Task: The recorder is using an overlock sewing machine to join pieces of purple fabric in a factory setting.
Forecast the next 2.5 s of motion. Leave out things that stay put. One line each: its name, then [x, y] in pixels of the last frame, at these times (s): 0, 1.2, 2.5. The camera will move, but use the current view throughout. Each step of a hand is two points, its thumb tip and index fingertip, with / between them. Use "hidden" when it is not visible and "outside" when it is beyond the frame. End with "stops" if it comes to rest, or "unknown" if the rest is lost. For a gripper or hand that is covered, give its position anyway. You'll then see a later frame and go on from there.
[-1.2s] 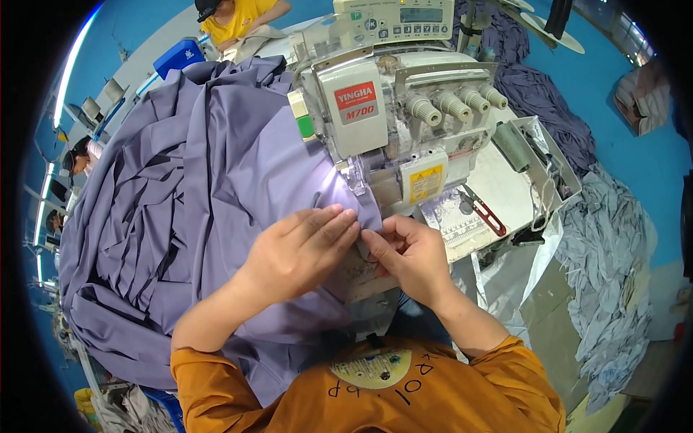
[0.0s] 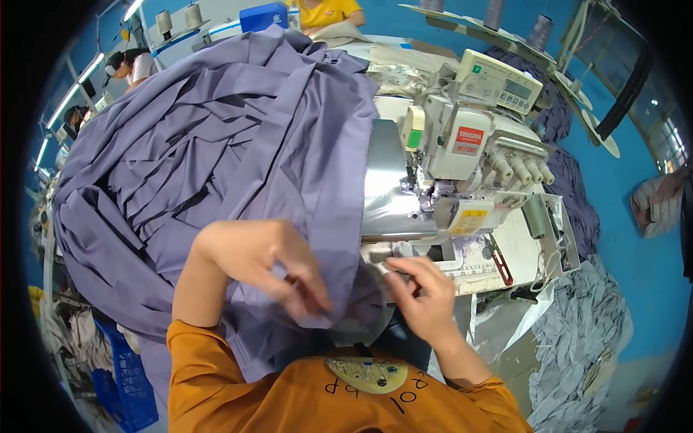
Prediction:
purple fabric garment piece: [323, 179] [223, 127] hidden
left hand: [316, 271]/[326, 264] [160, 325]/[157, 318] [252, 374]/[247, 376]
right hand: [390, 275]/[393, 258] outside [301, 277]/[298, 270]

